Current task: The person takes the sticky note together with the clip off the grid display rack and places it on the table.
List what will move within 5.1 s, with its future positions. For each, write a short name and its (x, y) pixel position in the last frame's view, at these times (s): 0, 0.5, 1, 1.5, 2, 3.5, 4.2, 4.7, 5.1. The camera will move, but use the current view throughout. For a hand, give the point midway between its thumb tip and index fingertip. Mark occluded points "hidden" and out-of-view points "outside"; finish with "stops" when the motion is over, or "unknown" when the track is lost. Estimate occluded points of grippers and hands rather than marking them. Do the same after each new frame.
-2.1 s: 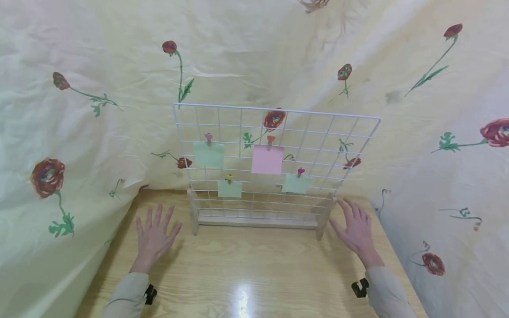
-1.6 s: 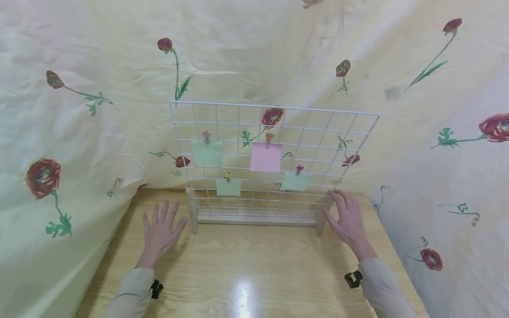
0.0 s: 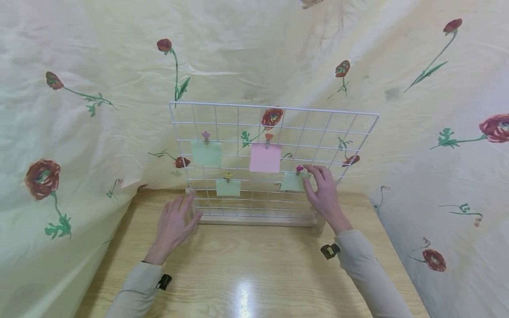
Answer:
light green sticky note: (293, 182) (293, 182) (293, 182) (293, 182) (293, 182) (294, 183) (294, 185) (296, 191) (291, 193)
left hand: (206, 203) (216, 199) (234, 196) (254, 196) (278, 198) (296, 181) (295, 179) (296, 183) (290, 185)

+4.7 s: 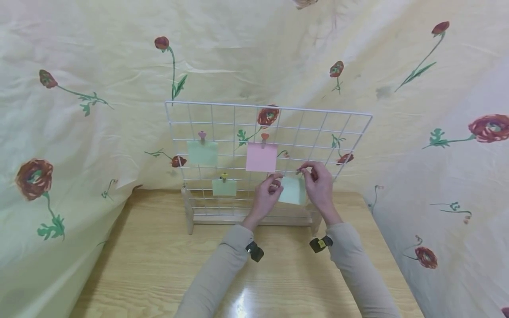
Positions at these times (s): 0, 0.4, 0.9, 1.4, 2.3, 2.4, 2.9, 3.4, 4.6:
light green sticky note: (292, 190) (287, 192) (280, 196) (272, 199) (263, 204) (262, 205) (257, 209) (251, 213) (232, 224)
wooden clip with magenta top: (299, 170) (302, 172) (303, 175) (305, 182) (307, 193) (307, 194) (308, 203) (307, 210) (308, 221)
left hand: (292, 182) (286, 184) (278, 188) (271, 192) (261, 198) (260, 199) (255, 202) (249, 206) (231, 219)
right hand: (311, 168) (313, 170) (315, 174) (315, 177) (317, 190) (317, 192) (316, 200) (316, 207) (316, 219)

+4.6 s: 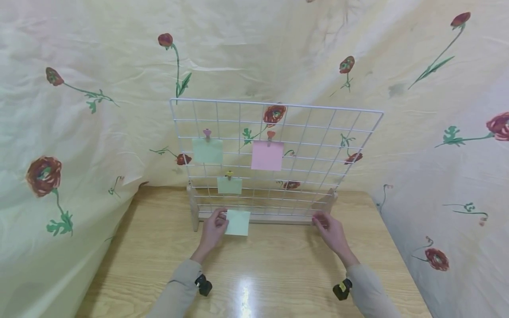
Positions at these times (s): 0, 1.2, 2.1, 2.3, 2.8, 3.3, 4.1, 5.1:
light green sticky note: (237, 223) (218, 226) (210, 231) (208, 232) (208, 235) stops
wooden clip with magenta top: (314, 220) (319, 229) (322, 236) stops
left hand: (236, 217) (216, 222) (208, 225) (206, 226) (206, 229) stops
right hand: (322, 218) (327, 227) (331, 234) (332, 235) (331, 236) (329, 236) (331, 237) (337, 228)

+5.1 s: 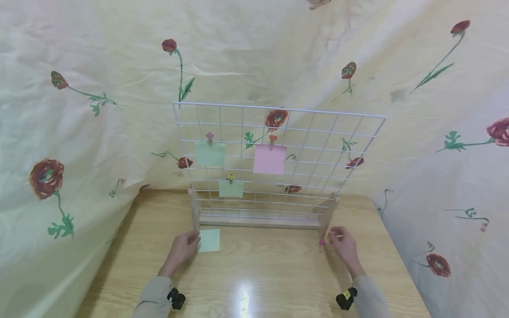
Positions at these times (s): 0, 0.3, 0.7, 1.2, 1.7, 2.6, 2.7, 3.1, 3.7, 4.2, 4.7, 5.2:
left hand: (207, 236) (211, 233) (217, 225) (221, 216) (222, 207) (230, 196) (231, 195) (237, 190) (244, 184) (251, 179) (258, 172) (262, 163)
right hand: (339, 232) (337, 223) (332, 215) (323, 200) (316, 186) (312, 169) (311, 167) (310, 161) (303, 154) (300, 148) (292, 145) (284, 141)

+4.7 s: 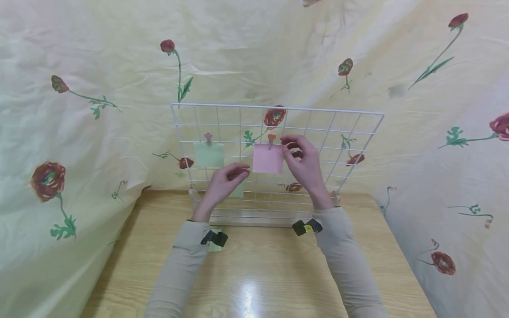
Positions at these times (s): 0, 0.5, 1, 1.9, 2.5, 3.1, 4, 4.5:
pink sticky note: (268, 159) (268, 159) (268, 159) (266, 158) (266, 155) (266, 156) (265, 164) (260, 168)
wooden clip with orange heart: (271, 140) (271, 140) (272, 139) (271, 140) (270, 141) (271, 142) (275, 143) (278, 149)
left hand: (257, 171) (261, 162) (263, 157) (262, 154) (263, 151) (263, 150) (261, 155) (255, 160)
right hand: (290, 144) (282, 139) (281, 138) (283, 140) (279, 139) (280, 140) (286, 141) (290, 149)

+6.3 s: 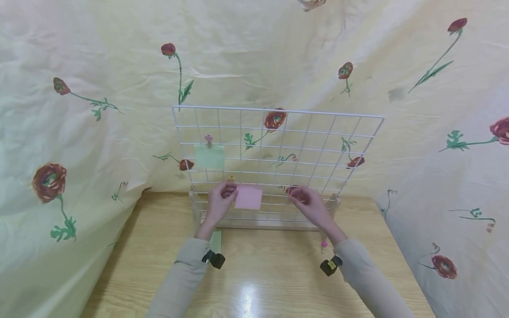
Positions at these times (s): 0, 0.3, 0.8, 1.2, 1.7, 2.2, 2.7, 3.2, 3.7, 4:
pink sticky note: (248, 197) (246, 201) (241, 208) (238, 212) (233, 218) (228, 221) (222, 224) (215, 234) (208, 249) (199, 255)
wooden clip with orange heart: (290, 195) (295, 201) (299, 211) (301, 217) (305, 222) (306, 225) (311, 228) (316, 229) (328, 235) (334, 240)
left hand: (246, 189) (244, 193) (238, 199) (235, 204) (231, 210) (225, 214) (219, 217) (211, 228) (203, 243) (195, 249)
right hand: (299, 197) (303, 203) (307, 210) (310, 214) (312, 219) (313, 222) (318, 224) (324, 225) (338, 231) (342, 233)

